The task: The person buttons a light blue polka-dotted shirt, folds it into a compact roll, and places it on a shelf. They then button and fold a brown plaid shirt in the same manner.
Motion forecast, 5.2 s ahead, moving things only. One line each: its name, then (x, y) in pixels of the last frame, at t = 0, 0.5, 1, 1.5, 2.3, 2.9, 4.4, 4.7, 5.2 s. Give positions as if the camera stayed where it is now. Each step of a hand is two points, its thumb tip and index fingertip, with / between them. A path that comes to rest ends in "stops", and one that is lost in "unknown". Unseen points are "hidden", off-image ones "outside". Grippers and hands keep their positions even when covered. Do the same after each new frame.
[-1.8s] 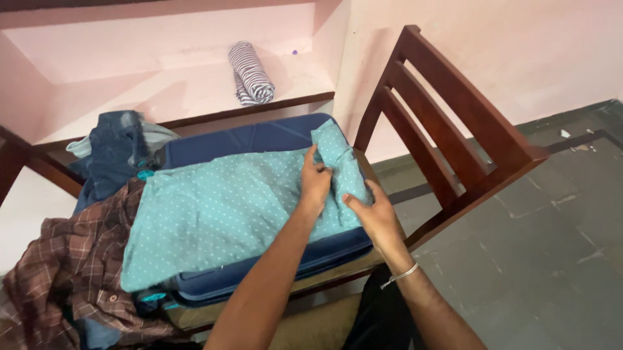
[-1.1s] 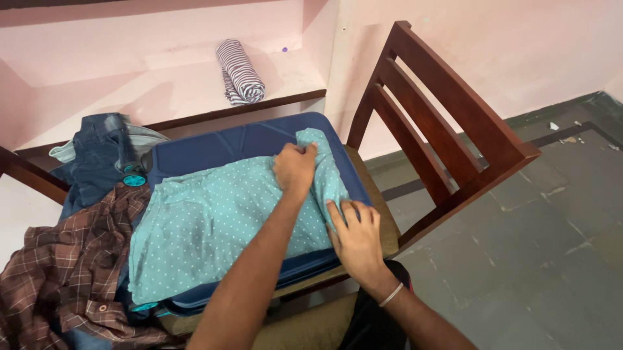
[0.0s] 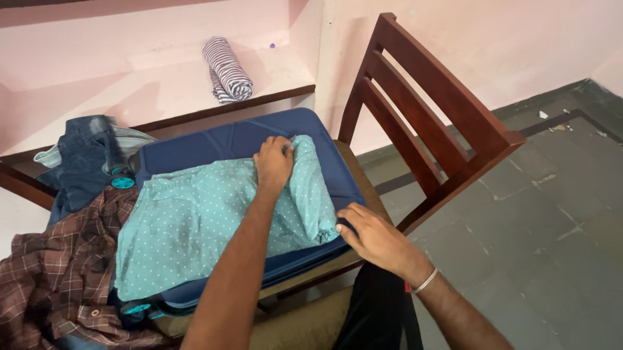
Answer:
light blue polka-dotted shirt: (226, 214) (227, 215) (226, 214) (225, 212) (230, 216) (242, 200) (243, 208) (263, 205) (251, 203)
left hand: (291, 148)/(288, 145) (290, 149)/(288, 148) (288, 150)/(287, 148) (289, 151)/(286, 148) (277, 151)/(274, 148) (293, 129)/(283, 123) (278, 162)/(266, 150) (281, 157)/(251, 150) (281, 162)/(261, 137)
right hand: (338, 229)/(341, 220) (344, 236)/(354, 237) (337, 255)/(340, 243) (324, 236)/(308, 209) (311, 197)/(332, 183) (306, 209)/(315, 186) (312, 230)/(310, 189) (317, 226)/(293, 201) (287, 251)/(265, 230)

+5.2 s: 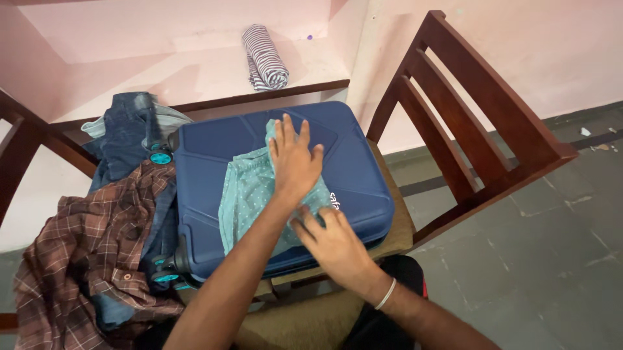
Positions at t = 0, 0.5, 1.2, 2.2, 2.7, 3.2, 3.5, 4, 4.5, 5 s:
light blue polka-dotted shirt: (282, 190) (279, 197) (283, 197) (239, 211) (277, 176) (279, 183) (290, 183) (280, 188) (294, 188) (296, 190)
left hand: (314, 152)/(296, 125) (309, 164)/(290, 140) (297, 161)/(284, 140) (239, 188)/(229, 173) (264, 200)/(250, 178) (274, 252)/(273, 236) (276, 260)/(281, 240) (289, 276)/(285, 274) (279, 250)/(275, 244) (268, 248)/(262, 252)
right hand: (315, 240)/(296, 217) (322, 231)/(308, 206) (318, 256)/(327, 226) (264, 224)/(260, 209) (279, 200)/(275, 194) (292, 198)/(285, 197) (295, 194)/(288, 193) (296, 187)/(282, 190) (312, 178)/(293, 182) (311, 180)/(296, 184)

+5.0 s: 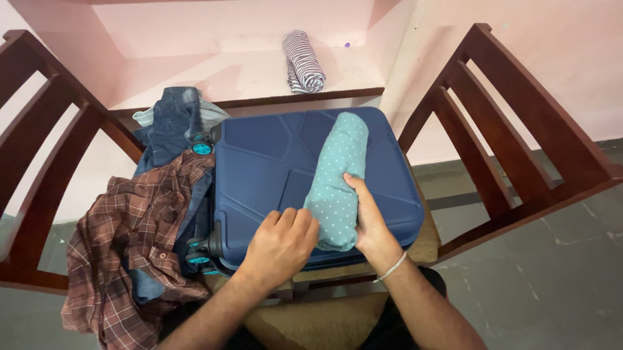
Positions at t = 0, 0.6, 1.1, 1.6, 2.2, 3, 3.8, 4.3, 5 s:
light blue polka-dotted shirt: (338, 181) (340, 178) (324, 189) (305, 163) (242, 50) (241, 47) (270, 52) stops
brown plaid shirt: (127, 239) (127, 239) (127, 239) (127, 239) (127, 239) (127, 239) (184, 206) (153, 207) (264, 236)
left hand: (307, 234)/(301, 238) (319, 256)/(322, 234) (270, 204)/(299, 204) (308, 208)/(307, 194) (245, 84)/(249, 90) (232, 78)/(224, 87) (160, 185)/(151, 183) (128, 203)/(119, 198) (188, 218)/(183, 195)
right hand: (349, 176)/(332, 179) (349, 177)/(334, 177) (344, 183)/(323, 183) (316, 167)/(307, 168) (307, 191)/(302, 182) (312, 208)/(306, 204) (352, 165)/(346, 159) (335, 177)/(333, 158) (353, 226)/(338, 225)

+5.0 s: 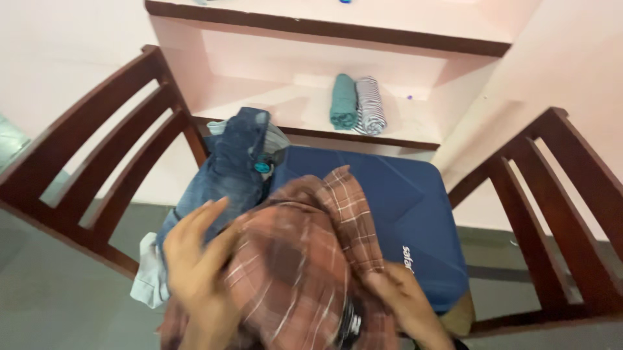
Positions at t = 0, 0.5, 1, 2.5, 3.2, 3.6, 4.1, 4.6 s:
brown plaid shirt: (292, 272) (329, 278) (338, 312) (324, 229) (329, 244) (325, 248) (334, 255) (326, 242)
left hand: (234, 249)/(233, 228) (268, 239)/(273, 233) (318, 264)/(321, 260) (257, 181)/(246, 177) (238, 278)/(227, 272) (212, 271)/(211, 270) (347, 279)/(336, 268) (356, 298)/(352, 278)
right hand: (377, 275)/(361, 270) (416, 210)/(396, 202) (401, 289)/(362, 257) (401, 188)/(403, 179) (431, 287)/(417, 283) (417, 319)/(406, 308) outside/(332, 346) (401, 185)/(403, 193)

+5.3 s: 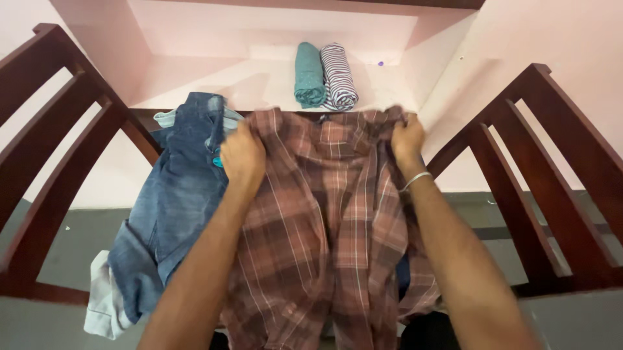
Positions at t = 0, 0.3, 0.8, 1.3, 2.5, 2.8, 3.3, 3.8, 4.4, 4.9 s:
left hand: (259, 135)/(249, 129) (276, 134)/(268, 119) (320, 261)/(312, 227) (309, 253)/(305, 231) (196, 323)/(189, 321) (279, 307)/(267, 292) (329, 315)/(322, 284) (348, 324)/(349, 287) (213, 297)/(211, 291) (68, 244)/(27, 234)
right hand: (396, 119)/(400, 115) (400, 129)/(403, 111) (460, 259)/(473, 268) (470, 210)/(482, 188) (440, 326)/(447, 313) (372, 243)/(378, 224) (266, 151)/(269, 138) (344, 110)/(344, 110) (304, 223)/(319, 196) (314, 227)/(326, 201)

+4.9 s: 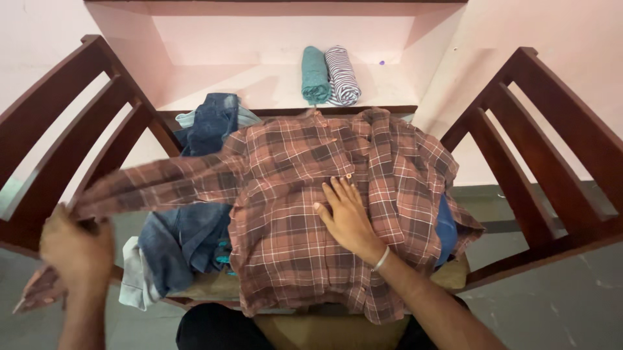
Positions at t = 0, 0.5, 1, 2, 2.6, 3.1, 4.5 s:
brown plaid shirt: (333, 206) (327, 204) (329, 211) (324, 211) (318, 206) (319, 200) (322, 207)
left hand: (102, 225)/(69, 215) (251, 262)/(233, 268) (245, 277)/(240, 279) (383, 276)/(362, 282) (383, 266)/(365, 273) (345, 246)/(339, 253) (301, 166)/(296, 152)
right hand: (318, 205)/(328, 182) (387, 255)/(399, 244) (405, 277)/(401, 267) (402, 158)/(394, 158) (381, 105)/(377, 107) (347, 74)/(345, 71) (384, 169)/(394, 149)

